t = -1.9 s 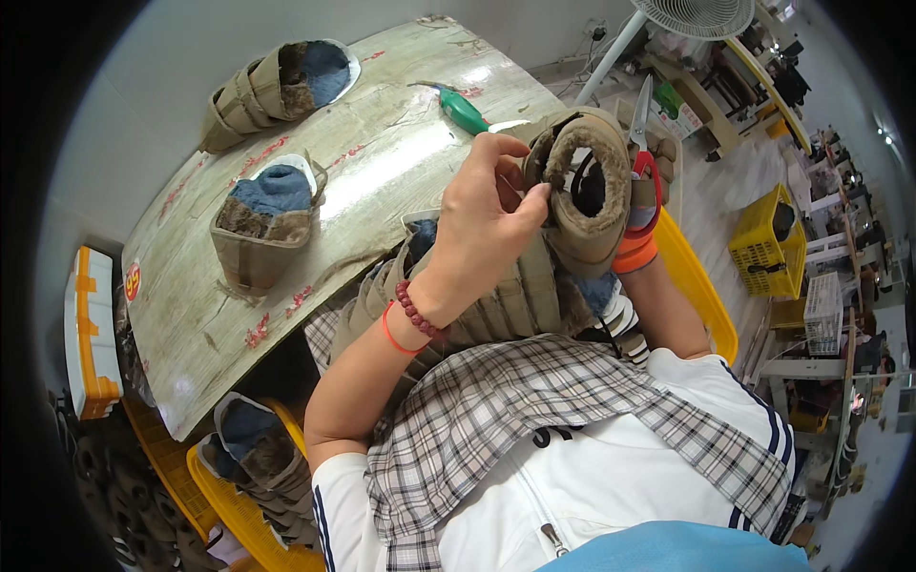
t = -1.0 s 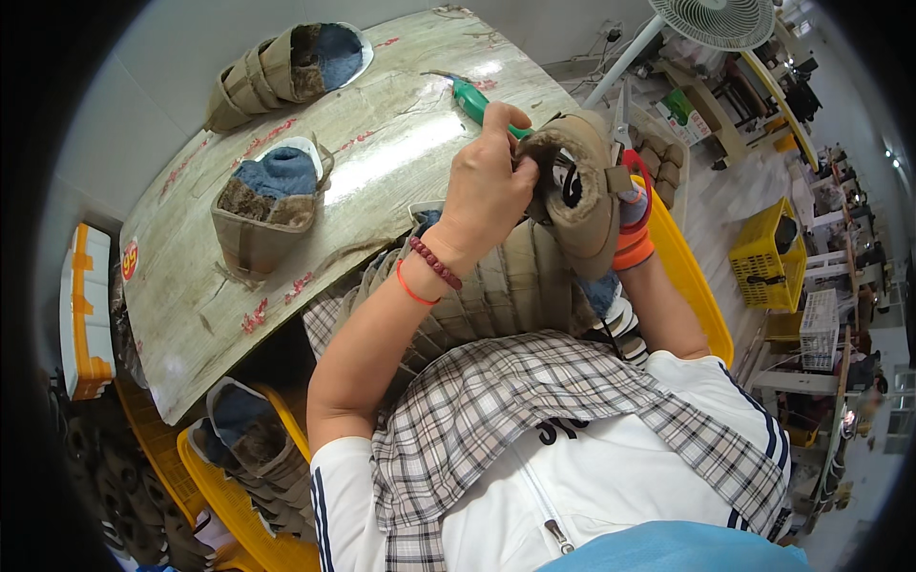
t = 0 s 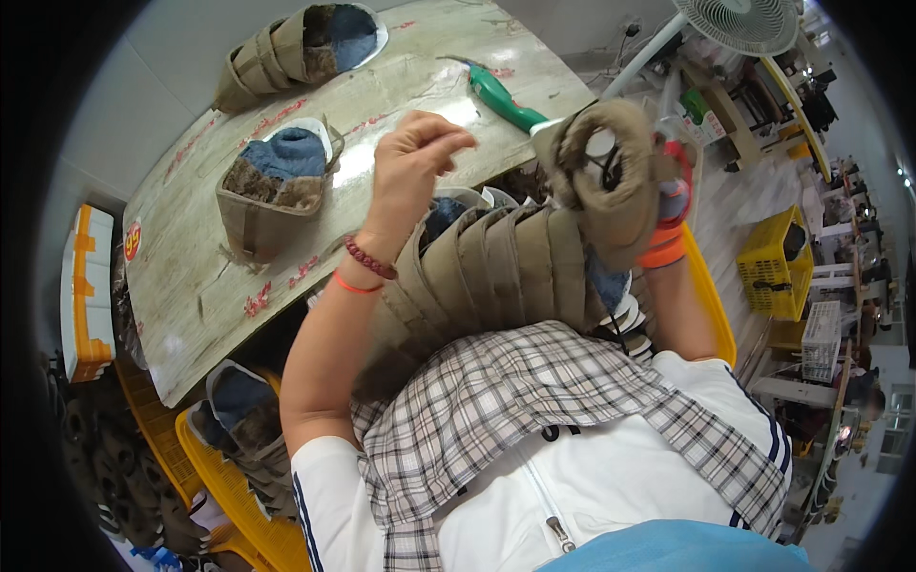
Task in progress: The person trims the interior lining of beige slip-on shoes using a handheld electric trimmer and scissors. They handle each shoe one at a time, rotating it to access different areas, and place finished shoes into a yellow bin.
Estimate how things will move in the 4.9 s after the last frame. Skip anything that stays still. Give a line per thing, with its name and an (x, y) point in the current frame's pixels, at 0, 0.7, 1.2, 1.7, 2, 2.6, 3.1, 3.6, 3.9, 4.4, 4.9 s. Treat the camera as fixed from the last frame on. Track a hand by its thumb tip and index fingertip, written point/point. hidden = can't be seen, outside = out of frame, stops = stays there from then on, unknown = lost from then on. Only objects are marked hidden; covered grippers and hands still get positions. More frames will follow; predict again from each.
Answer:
red-handled scissors: (674, 154) (599, 227) (580, 218) (599, 100) (481, 77) (470, 99) (460, 105) (458, 107) (450, 107) (423, 165) (426, 169)
beige fur-lined shoe upper: (608, 179) (586, 258) hidden hidden hidden hidden hidden hidden hidden hidden hidden
long stack of beige shoe uppers: (479, 272) (474, 275) (454, 291) (382, 206) (371, 168) (318, 125) (329, 113) (334, 107) (334, 112) (313, 124) (299, 129)
left hand: (463, 137)/(462, 140) (287, 368)/(305, 369) (345, 344)/(357, 325) (241, 329)/(262, 279) (239, 245)/(259, 220) (216, 185)/(187, 183) (258, 134)/(251, 122) (320, 97)/(334, 56) (318, 105)/(343, 67) (216, 259)/(216, 260) (213, 202)/(217, 187)
right hand: (674, 164)/(641, 130) (580, 257)/(573, 234) (562, 243)/(543, 220) (581, 106)/(536, 102) (481, 92)/(460, 90) (462, 102)/(459, 96) (441, 123)/(459, 110) (435, 124)/(457, 108) (432, 125)/(454, 109) (448, 167)/(441, 146) (384, 50)/(384, 55)

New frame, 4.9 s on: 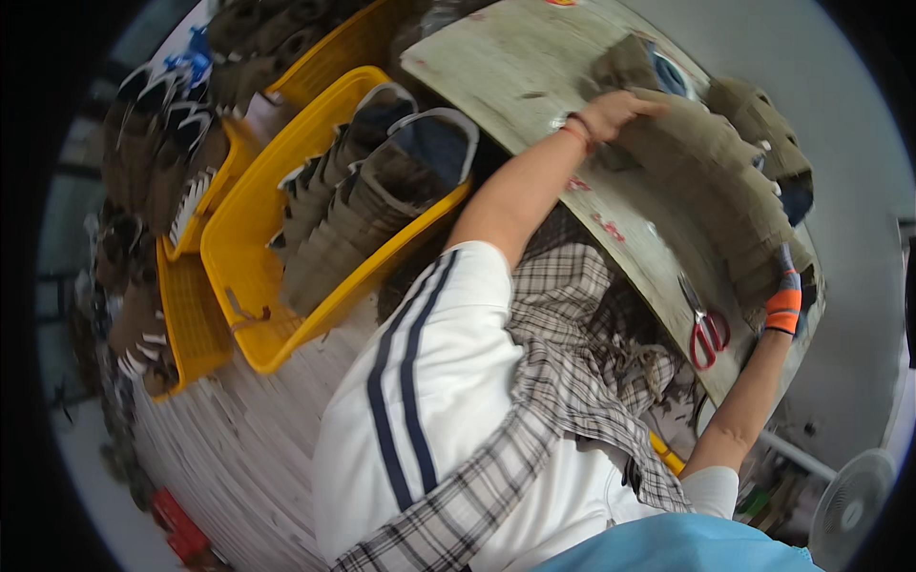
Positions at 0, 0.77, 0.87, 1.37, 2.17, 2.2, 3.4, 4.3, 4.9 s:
long stack of beige shoe uppers: (713, 186) (330, 140) (302, 146) (318, 173) (372, 147) stops
loose stack of beige shoe uppers: hidden hidden hidden hidden hidden hidden (527, 563) (561, 562) (566, 556)
left hand: (653, 115)/(661, 115) (247, 246)/(256, 228) (238, 264)/(248, 249) (265, 242)/(268, 252) (566, 217)/(592, 201) (571, 224)/(598, 214) (666, 194)/(671, 181) (649, 143)/(650, 135) (647, 139)/(652, 132)
right hand: (783, 249)/(775, 245) (359, 117)/(371, 108) (310, 139)/(332, 122) (405, 167)/(406, 147) (633, 307)/(648, 278) (644, 315)/(661, 287) (531, 515)/(515, 523) (602, 544)/(577, 557) (577, 562)/(573, 556)

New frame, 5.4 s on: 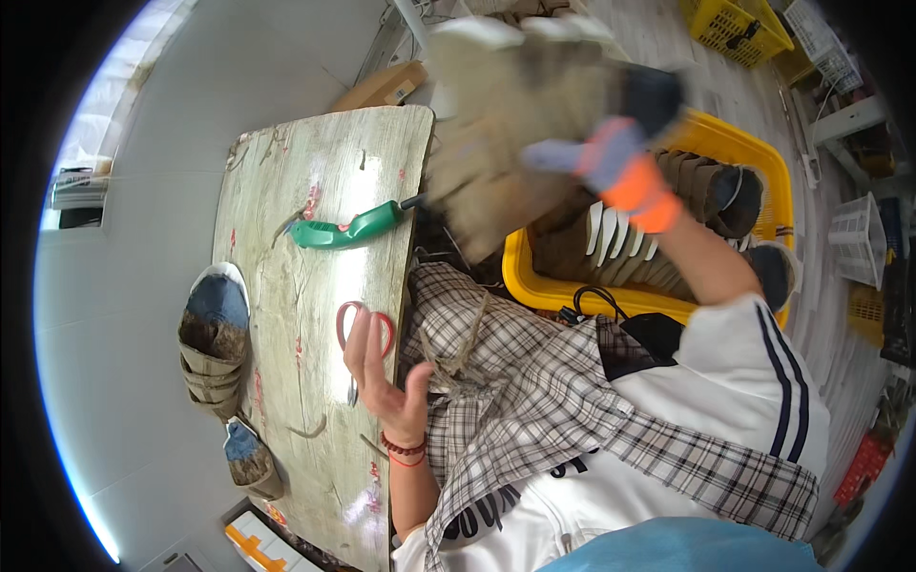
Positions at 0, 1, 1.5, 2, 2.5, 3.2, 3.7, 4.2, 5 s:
loose stack of beige shoe uppers: (530, 129) (282, 399) (270, 412) (269, 396) (285, 386) (311, 355) (306, 364) (281, 375) (273, 386)
short stack of beige shoe uppers: (701, 190) (695, 189) (686, 187) (698, 201) (698, 186) (312, 178) (253, 213) stops
left hand: (419, 357)/(367, 323) (337, 499)/(332, 493) (336, 511)/(331, 506) (330, 499)/(325, 494) (338, 494)/(327, 489) (344, 456)/(331, 452) (332, 481)/(325, 465) (320, 494)/(313, 484) (317, 498)/(311, 490)
right hand: (568, 155)/(581, 170) (676, 153)/(702, 161) (652, 163)/(666, 169) (677, 182)/(670, 178) (742, 182)/(735, 171) (296, 186)/(298, 142) (222, 136)/(223, 119) (665, 132)/(661, 130) (580, 136)/(586, 135)

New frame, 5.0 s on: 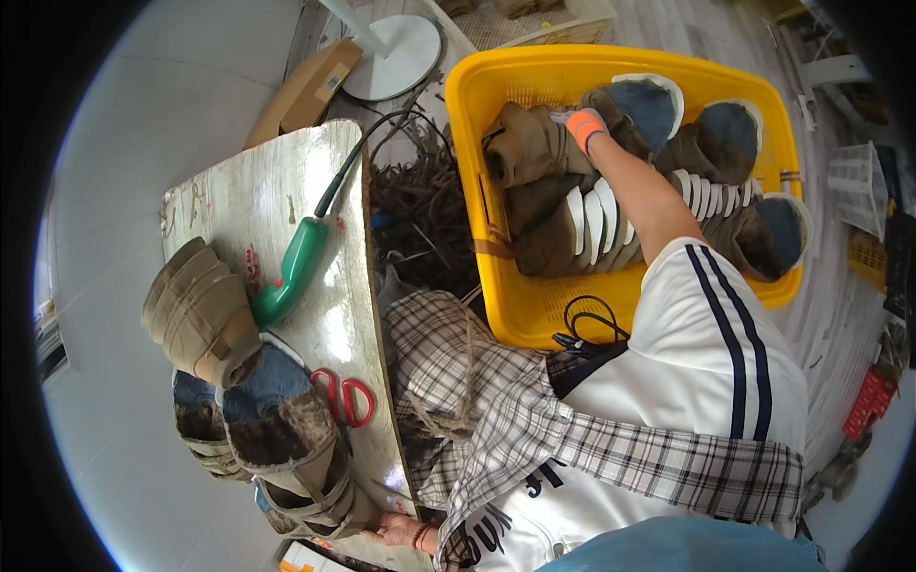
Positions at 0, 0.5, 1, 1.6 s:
loose stack of beige shoe uppers: (293, 443) (299, 440) (313, 419) (319, 435)
short stack of beige shoe uppers: (537, 143) (521, 172) (462, 291) (206, 354)
left hand: (362, 531)/(354, 522) (362, 528)/(355, 514) (364, 504)/(359, 491) (365, 491)/(355, 487)
right hand: (553, 113)/(559, 108) (563, 117)/(557, 115) (606, 117)/(585, 113) (192, 179)/(185, 186)

